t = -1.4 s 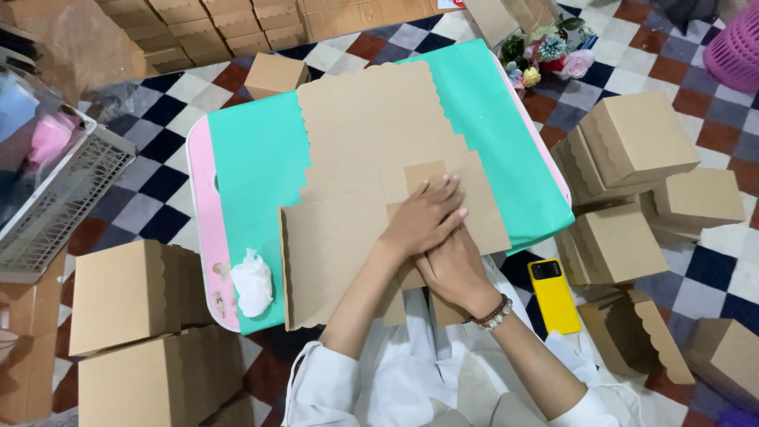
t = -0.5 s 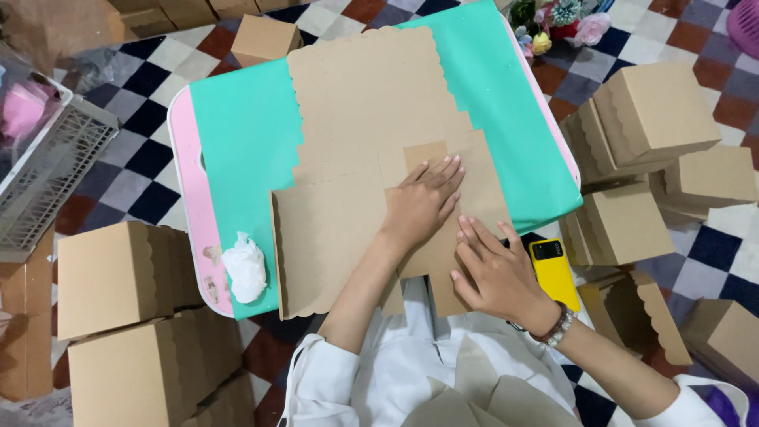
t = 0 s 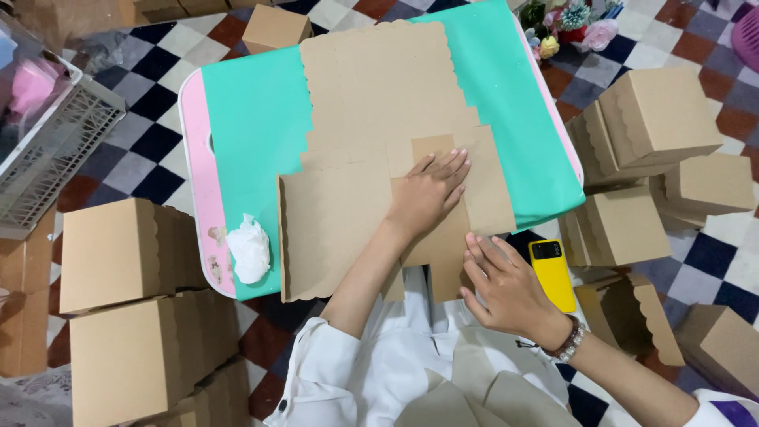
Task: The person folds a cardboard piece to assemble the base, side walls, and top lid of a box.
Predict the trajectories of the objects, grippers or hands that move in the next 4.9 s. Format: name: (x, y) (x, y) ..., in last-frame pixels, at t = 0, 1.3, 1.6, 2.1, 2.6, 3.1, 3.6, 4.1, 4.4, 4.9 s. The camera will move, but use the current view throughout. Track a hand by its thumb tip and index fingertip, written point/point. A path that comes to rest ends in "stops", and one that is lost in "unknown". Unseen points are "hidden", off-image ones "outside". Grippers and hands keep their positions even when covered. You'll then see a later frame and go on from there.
brown cardboard box blank with scalloped lid: (382, 228) (377, 250) (362, 236) (357, 233) (357, 231) (350, 225) (352, 210) (363, 208) (368, 208) (357, 202)
left hand: (464, 188)/(470, 165) (434, 203)/(437, 193) (388, 148)/(391, 148) (371, 134)/(372, 138) (396, 145)/(404, 121) (411, 145)/(414, 143) (412, 150)/(418, 155) (420, 153)/(423, 149) (419, 155)/(428, 149) (450, 163)/(434, 158)
right hand: (454, 290)/(462, 257) (479, 188)/(479, 159) (444, 161)/(431, 128) (417, 143)/(409, 118) (433, 147)/(436, 136) (438, 142)/(434, 137) (469, 129)/(433, 118) (451, 154)/(449, 118) (467, 150)/(453, 119) (507, 235)/(466, 214)

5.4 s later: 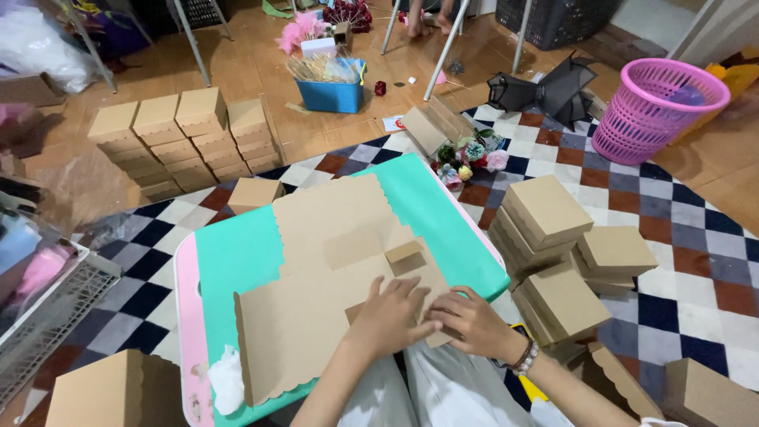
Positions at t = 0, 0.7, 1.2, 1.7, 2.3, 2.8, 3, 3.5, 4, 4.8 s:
brown cardboard box blank with scalloped lid: (338, 311) (334, 315) (334, 312) (335, 312) (335, 308) (335, 313) (337, 308) (341, 303) (343, 306) (354, 293)
left hand: (435, 321)/(425, 290) (396, 310)/(411, 297) (416, 320)/(418, 300) (413, 326)/(417, 303) (412, 324)/(416, 302) (418, 326)/(417, 317) (420, 327)/(420, 313) (417, 309)/(414, 285) (406, 311)/(398, 282) (403, 324)/(412, 330)
right hand: (440, 323)/(428, 318) (425, 300)/(431, 293) (421, 293)/(418, 277) (430, 329)/(425, 299) (437, 315)/(426, 304) (431, 321)/(430, 316) (434, 326)/(428, 309) (455, 294)/(450, 277) (449, 296)/(448, 295) (437, 293)/(442, 295)

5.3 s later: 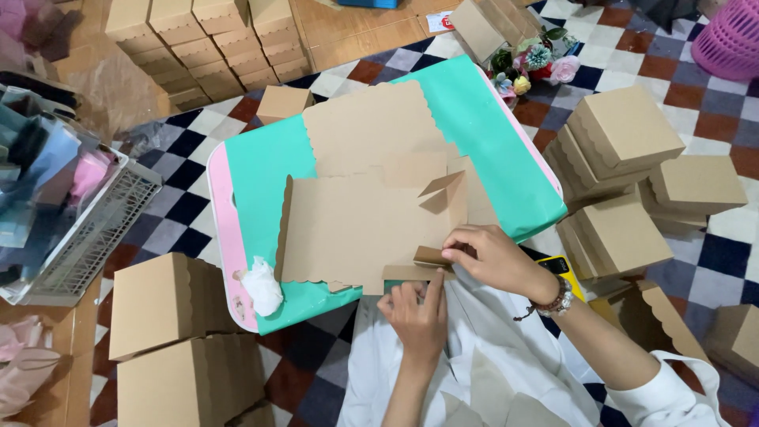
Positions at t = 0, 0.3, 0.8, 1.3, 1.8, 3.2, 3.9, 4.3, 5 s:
brown cardboard box blank with scalloped lid: (379, 231) (374, 229) (368, 224) stops
left hand: (428, 280)/(441, 274) (438, 290)/(435, 280) (434, 281)/(403, 269) (435, 282)/(401, 272) (437, 280)/(401, 271) (440, 279)/(404, 268) (438, 273)/(383, 275) (437, 273)/(381, 276) (437, 273)/(391, 270)
right hand: (446, 251)/(449, 259) (437, 256)/(444, 264) (441, 252)/(445, 262) (439, 256)/(443, 265) (440, 256)/(446, 266) (447, 266)/(448, 267) stops

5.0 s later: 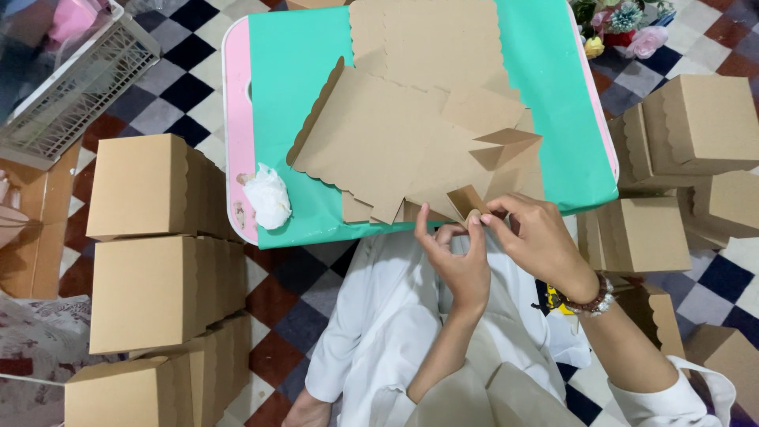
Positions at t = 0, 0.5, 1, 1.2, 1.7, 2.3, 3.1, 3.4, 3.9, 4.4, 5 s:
brown cardboard box blank with scalloped lid: (409, 151) (409, 151) (422, 149) (422, 150) (421, 151) (433, 139) (439, 159) (440, 160) (455, 171) (479, 148) (499, 118)
left hand: (473, 219)/(426, 203) (476, 221)/(424, 204) (479, 228)/(410, 215) (475, 228)/(407, 218) (474, 227)/(406, 216) (459, 244)/(489, 207) (477, 227)/(484, 230) (481, 229)/(485, 237) (452, 240)/(485, 254) (426, 236)/(446, 231) (526, 186)/(518, 199)
right hand: (490, 217)/(483, 214) (489, 216)/(480, 213) (492, 215)/(480, 219) (493, 218)/(480, 220) (490, 219)/(479, 221) (494, 217)/(488, 224) (508, 212)/(496, 200) (569, 168)/(580, 146) (554, 160)/(551, 157) (566, 169)/(571, 183) (552, 198)/(556, 214)

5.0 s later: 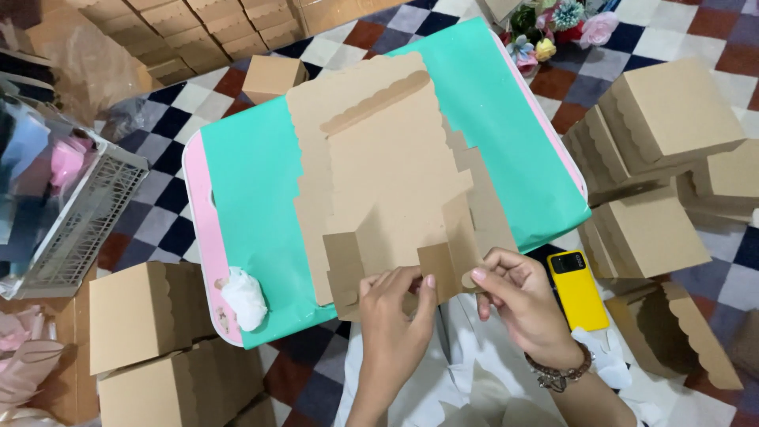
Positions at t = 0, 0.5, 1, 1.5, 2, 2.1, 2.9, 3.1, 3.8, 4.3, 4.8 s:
brown cardboard box blank with scalloped lid: (395, 208) (391, 202) (387, 204) (386, 206) (382, 208) (382, 208) (373, 215) (373, 215) (367, 220) stops
left hand: (429, 279)/(428, 291) (428, 275)/(432, 290) (426, 279)/(431, 292) (427, 279)/(430, 292) (424, 294)/(430, 291) (424, 293)/(430, 291) (428, 286)/(430, 286) (427, 286)/(430, 286) (426, 283)/(425, 271) (414, 278)/(411, 289) (424, 280)/(419, 292)
right hand: (473, 273)/(482, 287) (446, 274)/(459, 290) (445, 271)/(461, 294) (445, 273)/(462, 295) (440, 277)/(461, 299) (440, 278)/(460, 299) (440, 279)/(449, 290) (442, 278)/(451, 292) (434, 288)/(444, 288) (428, 279)/(452, 291) (438, 273)/(457, 295)

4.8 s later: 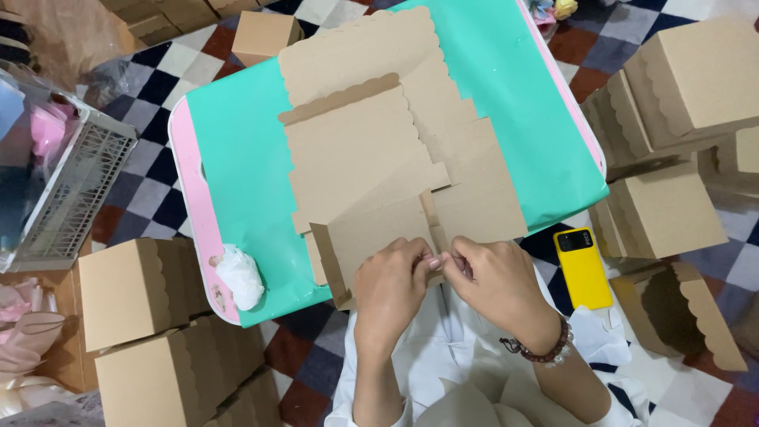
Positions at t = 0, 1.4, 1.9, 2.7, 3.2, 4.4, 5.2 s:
brown cardboard box blank with scalloped lid: (372, 202) (365, 205) (361, 202) (354, 183) (373, 155) (415, 132) (349, 84)
left hand: (434, 260)/(429, 272) (278, 241)/(268, 234) (307, 222)/(284, 202) (337, 240)/(274, 221) (328, 207)/(273, 178) (265, 89)/(323, 65) (296, 97)/(278, 78)
right hand: (449, 253)/(469, 276) (465, 178)/(472, 192) (435, 175)/(435, 166) (443, 149)/(417, 113) (455, 103)/(423, 102) (422, 39)/(391, 50) (423, 42)/(389, 45)

